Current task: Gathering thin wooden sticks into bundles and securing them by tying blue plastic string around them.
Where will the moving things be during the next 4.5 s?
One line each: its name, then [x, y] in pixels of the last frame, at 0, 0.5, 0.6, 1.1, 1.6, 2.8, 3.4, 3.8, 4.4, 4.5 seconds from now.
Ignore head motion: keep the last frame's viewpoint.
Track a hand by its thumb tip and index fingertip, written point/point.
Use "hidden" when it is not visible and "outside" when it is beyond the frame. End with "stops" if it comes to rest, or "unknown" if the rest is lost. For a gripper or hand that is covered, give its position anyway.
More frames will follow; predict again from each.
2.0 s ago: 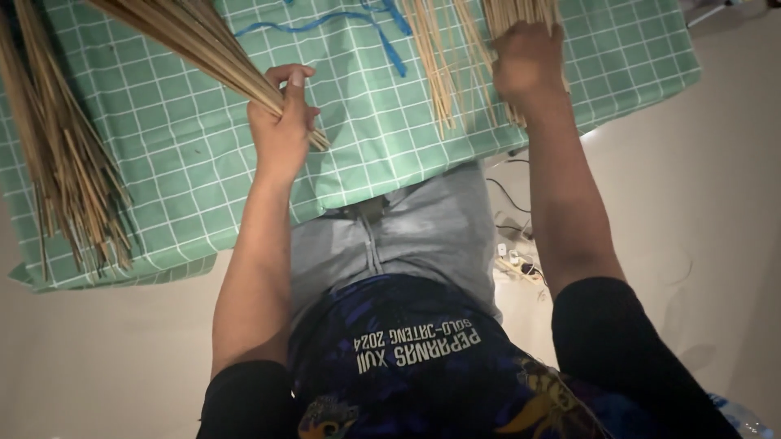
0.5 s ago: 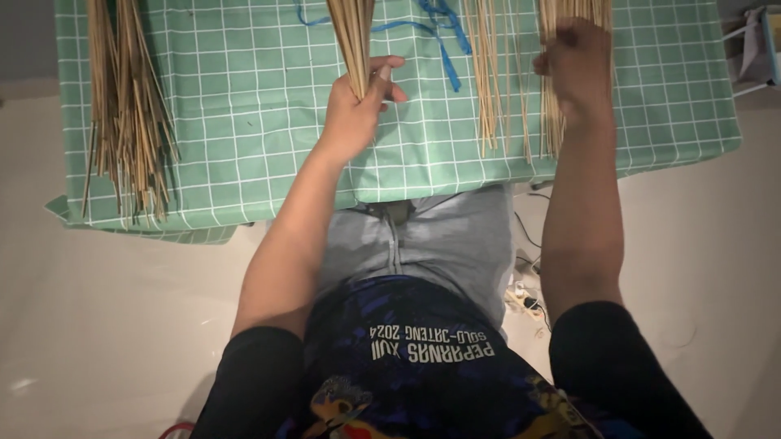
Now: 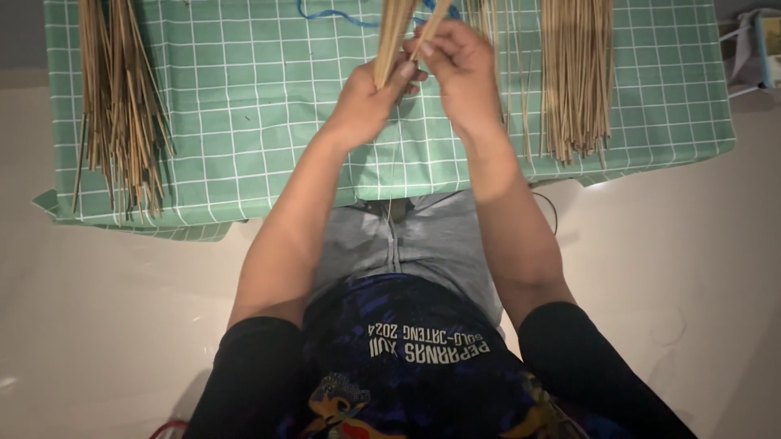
bundle of thin wooden sticks: [393, 30] [401, 50] [396, 53] [324, 33] [234, 33] [262, 31] [403, 6] [424, 8] [372, 14] [375, 21]
left hand: [407, 70]/[416, 70] [403, 77]/[416, 60] [406, 69]/[417, 64] [349, 21]/[354, 31] outside [338, 122]/[353, 111] [397, 120]/[403, 121] [404, 89]/[402, 80] [380, 79]/[386, 49] [382, 71]/[389, 53]
right hand: [420, 56]/[419, 36] [415, 62]/[410, 33] [416, 87]/[436, 47] [369, 158]/[373, 139] [463, 158]/[464, 145] outside [383, 81]/outside [368, 20]/outside [478, 77]/[493, 70] [483, 88]/[491, 84]

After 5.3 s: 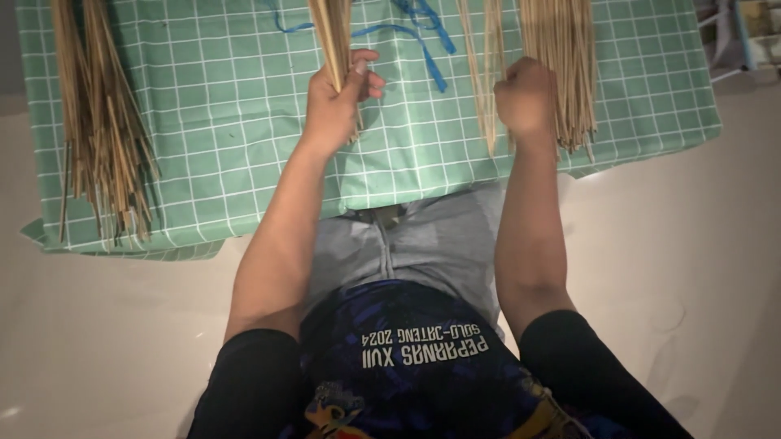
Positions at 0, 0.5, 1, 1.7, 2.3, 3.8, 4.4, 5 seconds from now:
bundle of thin wooden sticks: [332, 34] [363, 39] [346, 47] [329, 54] [338, 59] [411, 41] [396, 39] [389, 36]
small bunch of wooden sticks: [493, 49] [462, 44] hidden hidden hidden hidden hidden hidden
few thin wooden sticks: hidden hidden hidden [490, 45] [510, 55] hidden hidden hidden
left hand: [362, 66]/[374, 58] [389, 67]/[402, 50] [374, 71]/[385, 64] [366, 92]/[375, 76] [373, 95]/[382, 81] [401, 105]/[395, 103] [394, 108]/[391, 100] [394, 100]/[390, 80]
right hand: [510, 90]/[508, 81] [451, 91]/[457, 73] [404, 101]/[405, 78] [497, 92]/[499, 92] [513, 91]/[514, 78] [350, 46]/[376, 67] [349, 65]/[351, 56] [345, 63]/[347, 56]

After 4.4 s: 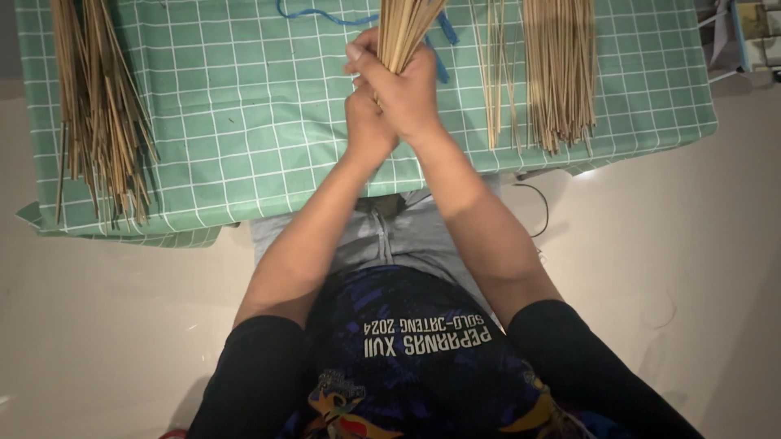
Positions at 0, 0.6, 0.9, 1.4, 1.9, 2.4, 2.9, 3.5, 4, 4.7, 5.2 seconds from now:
bundle of thin wooden sticks: [405, 27] [398, 24] [399, 22] [292, 16] [279, 1] [280, 5] [287, 27] [237, 20] [123, 14] [108, 15] [70, 19]
blue plastic string: [336, 18] [336, 18] [336, 18] [336, 18] [336, 18] [336, 18] outside [343, 8] [364, 51] [384, 77] [343, 78]
left hand: [401, 99]/[397, 91] [401, 91]/[397, 71] [398, 85]/[398, 65] [323, 53]/[330, 60] [311, 46]/[316, 50] [333, 56]/[346, 57] [364, 95]/[379, 74] [329, 62]/[347, 49] [204, 18]/[233, 20] [158, 10]/[189, 7] [162, 6]/[235, 31]
right hand: [358, 51]/[360, 43] [354, 50]/[355, 42] [353, 47]/[354, 41] [448, 39]/[470, 11] [433, 33]/[455, 2] [422, 49]/[438, 20] [417, 41]/[418, 13] [381, 53]/[371, 49] [553, 157]/[548, 150] [766, 174]/[750, 147] [428, 82]/[417, 48]

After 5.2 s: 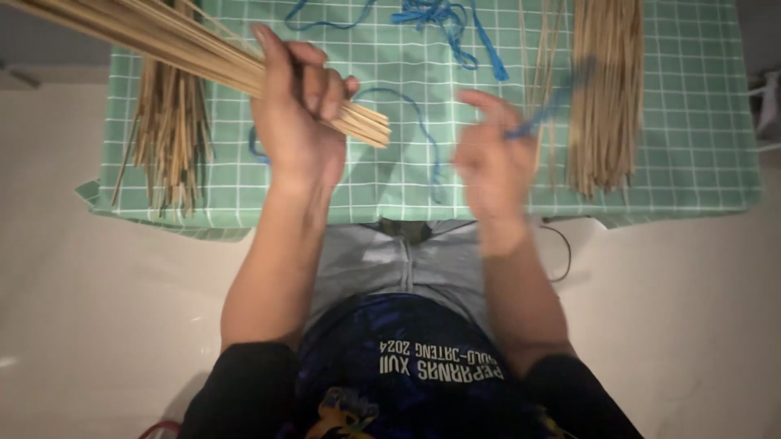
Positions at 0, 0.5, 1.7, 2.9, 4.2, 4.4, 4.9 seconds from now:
bundle of thin wooden sticks: [171, 43] [354, 68] [255, 159] [384, 214] [316, 210] [275, 212] [324, 205]
blue plastic string: [427, 134] [425, 136] [416, 94] [395, 106] [442, 190] [462, 221] [435, 175]
left hand: [253, 38]/[313, 64] [417, 105]/[432, 91] [395, 171]/[375, 169] [416, 157]/[428, 183] [431, 173]/[439, 165] [446, 222]/[440, 179] [435, 189]/[441, 123]
right hand: [482, 126]/[476, 93] [400, 191]/[394, 178] [445, 176]/[437, 140] [443, 164]/[458, 129] [482, 204]/[472, 196] [473, 196]/[479, 189] [451, 194]/[438, 189]

